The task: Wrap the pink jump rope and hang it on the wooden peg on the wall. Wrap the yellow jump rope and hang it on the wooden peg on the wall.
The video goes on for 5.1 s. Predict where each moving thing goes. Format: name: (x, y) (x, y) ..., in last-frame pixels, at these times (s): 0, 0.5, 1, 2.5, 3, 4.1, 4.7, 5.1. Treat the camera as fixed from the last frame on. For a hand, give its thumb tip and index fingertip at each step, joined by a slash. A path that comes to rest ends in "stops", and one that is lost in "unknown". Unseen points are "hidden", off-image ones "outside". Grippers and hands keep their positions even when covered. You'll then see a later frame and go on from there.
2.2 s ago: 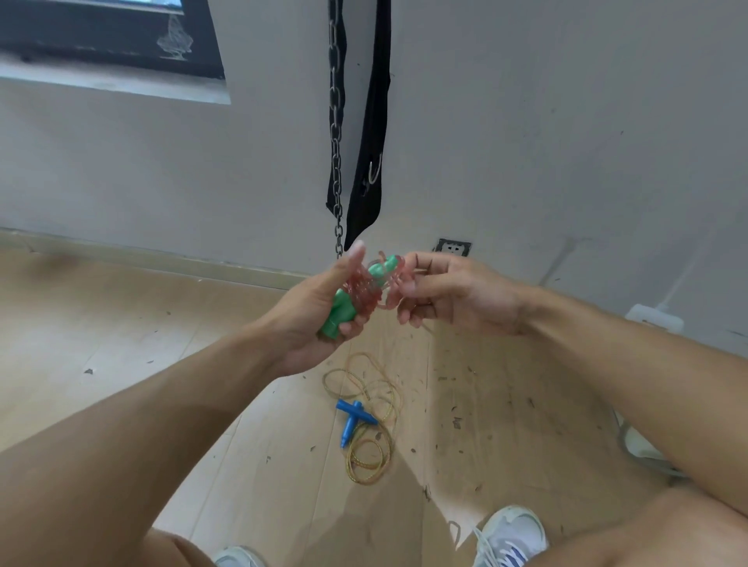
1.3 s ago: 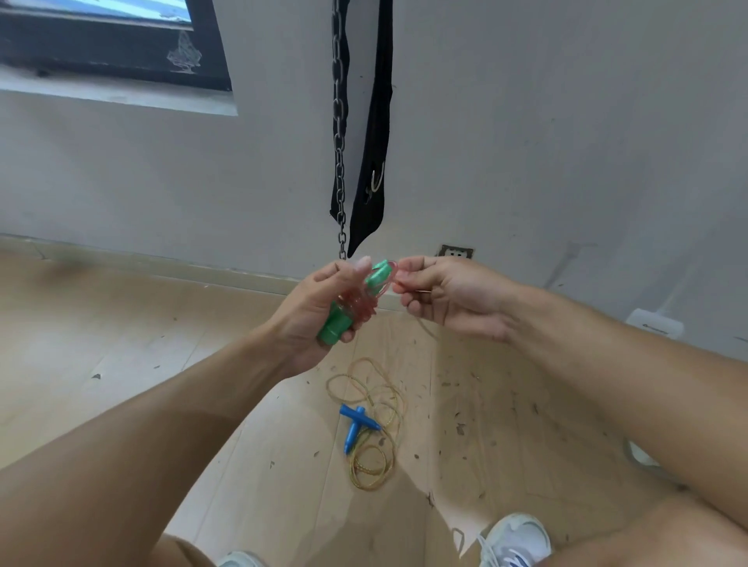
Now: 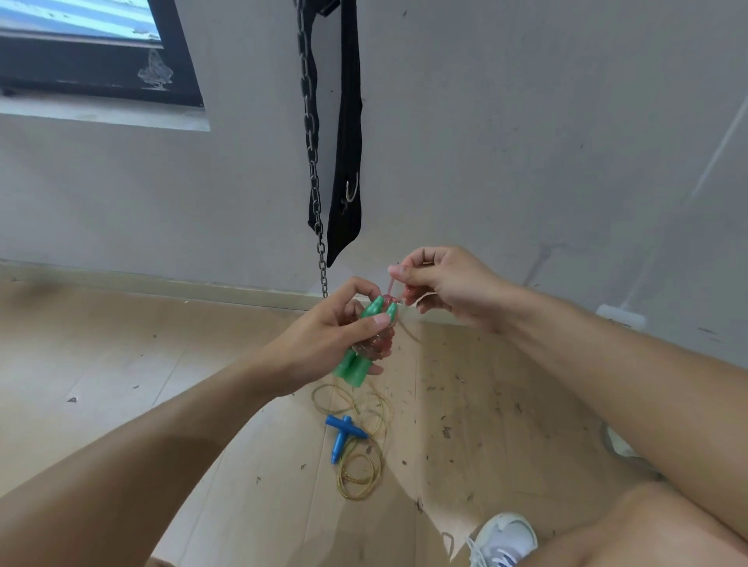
pink jump rope with green handles: (370, 339) (378, 321) (396, 215) hidden hidden hidden hidden hidden
left hand: (387, 317)/(387, 310) (382, 294)/(378, 287) (398, 154)/(403, 150) unknown
right hand: (388, 273)/(399, 278) (372, 289)/(372, 288) (401, 169)/(402, 153) unknown

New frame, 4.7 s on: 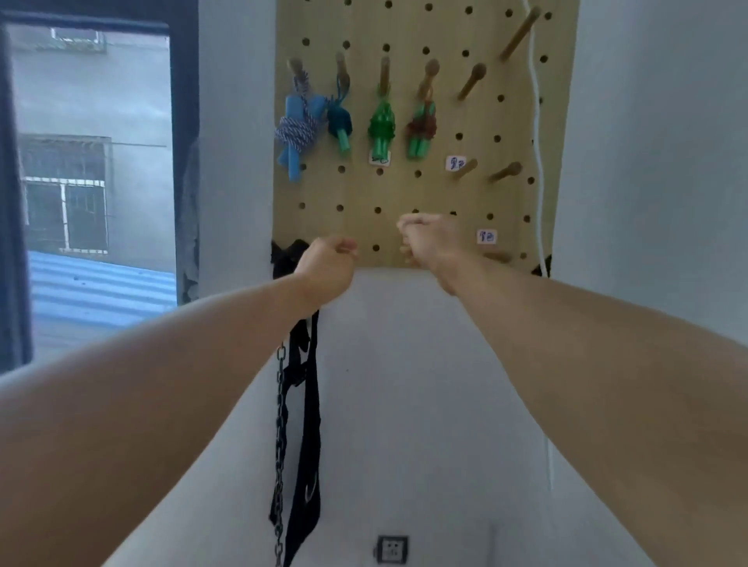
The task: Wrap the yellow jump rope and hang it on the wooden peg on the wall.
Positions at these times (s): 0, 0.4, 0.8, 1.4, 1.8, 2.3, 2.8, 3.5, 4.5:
left hand: (352, 253)/(358, 244) (281, 545)/(279, 510) outside outside outside outside outside outside outside
right hand: (398, 226)/(389, 228) (335, 505)/(337, 478) outside outside outside outside outside outside outside

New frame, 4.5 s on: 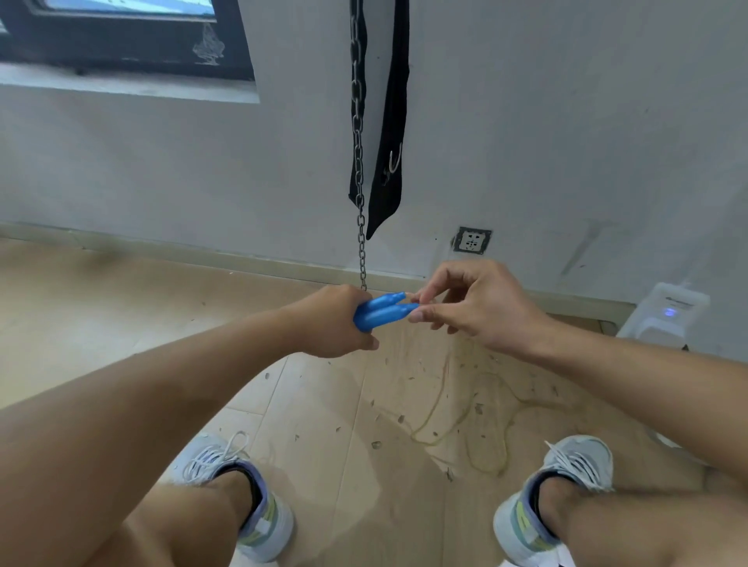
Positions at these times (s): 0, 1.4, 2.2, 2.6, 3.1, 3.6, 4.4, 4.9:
yellow jump rope with blue handles: (380, 311) (379, 312) (397, 312) (409, 325) (428, 319) (380, 277) (406, 304) (394, 335)
left hand: (378, 342)/(362, 326) (355, 314)/(359, 311) (440, 328)/(400, 334) (444, 353)/(396, 335) (451, 307)/(409, 324) (372, 262)/(348, 294) (392, 253)/(368, 291) (388, 276)/(360, 309)
right hand: (410, 317)/(425, 305) (375, 322)/(395, 327) (391, 298)/(437, 318) (428, 335)/(423, 334) (439, 300)/(442, 304) (386, 313)/(394, 329) (400, 277)/(417, 288) (410, 323)/(423, 321)

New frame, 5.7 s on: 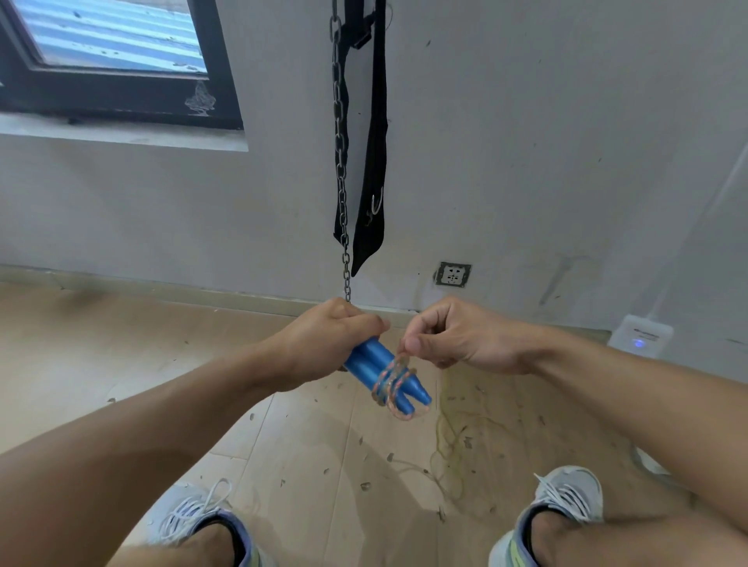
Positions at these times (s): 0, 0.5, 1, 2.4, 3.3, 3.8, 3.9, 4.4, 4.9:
yellow jump rope with blue handles: (385, 374) (355, 292) (373, 323) (357, 315) (376, 357) (374, 320) (357, 304) (345, 321) (368, 346)
left hand: (389, 319)/(355, 343) (310, 274)/(322, 299) (341, 273)/(328, 323) (323, 274)/(322, 319) (374, 289)/(336, 334) (355, 273)/(345, 318) (327, 269)/(327, 311) (322, 261)/(313, 319) (362, 277)/(325, 334)
right hand: (403, 343)/(402, 361) (346, 328)/(331, 326) (380, 293)/(394, 313) (356, 360)/(344, 371) (379, 333)/(408, 345) (383, 320)/(382, 333) (371, 320)/(358, 347) (354, 341)/(384, 363) (389, 314)/(394, 325)

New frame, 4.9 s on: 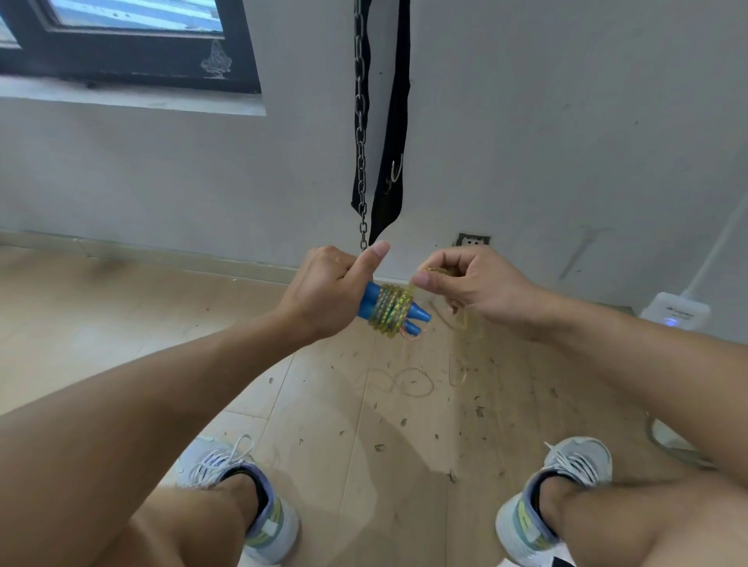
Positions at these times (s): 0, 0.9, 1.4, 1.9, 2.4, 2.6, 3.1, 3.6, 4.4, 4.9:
yellow jump rope with blue handles: (389, 307) (368, 272) (388, 331) (392, 281) (367, 293) (388, 320) (379, 287) (373, 298) (396, 334) (388, 316)
left hand: (385, 239)/(346, 296) (334, 219)/(341, 276) (391, 266)/(357, 311) (364, 226)/(360, 282) (351, 236)/(331, 292) (388, 260)/(357, 302) (367, 239)/(354, 286) (364, 237)/(332, 294) (417, 332)/(371, 329) (398, 306)/(363, 316)
right hand: (411, 276)/(415, 288) (354, 324)/(349, 345) (405, 273)/(416, 283) (389, 300)/(383, 321) (371, 293)/(389, 333) (401, 266)/(426, 294) (389, 300)/(399, 333) (370, 314)/(386, 333) (409, 304)/(418, 299) (427, 308)/(415, 300)

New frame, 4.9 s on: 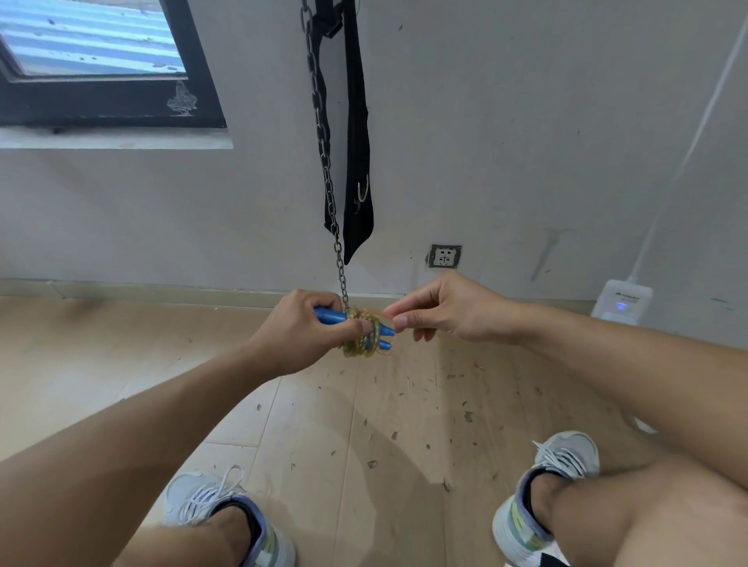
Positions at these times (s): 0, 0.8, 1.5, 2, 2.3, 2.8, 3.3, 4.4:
yellow jump rope with blue handles: (360, 332) (355, 316) (353, 305) (357, 315) stops
left hand: (368, 321)/(336, 335) (359, 305)/(337, 327) (350, 295)/(344, 312) (357, 306)/(352, 323) (358, 308)/(351, 322) (358, 309)/(352, 322) (355, 313)/(349, 325) (359, 306)/(350, 325)
right hand: (396, 321)/(385, 314) (393, 333)/(389, 334) (393, 314)/(376, 325) (391, 327)/(374, 327) (392, 324)/(379, 329) (396, 308)/(380, 308) (398, 315)/(377, 316) (397, 322)/(393, 302)

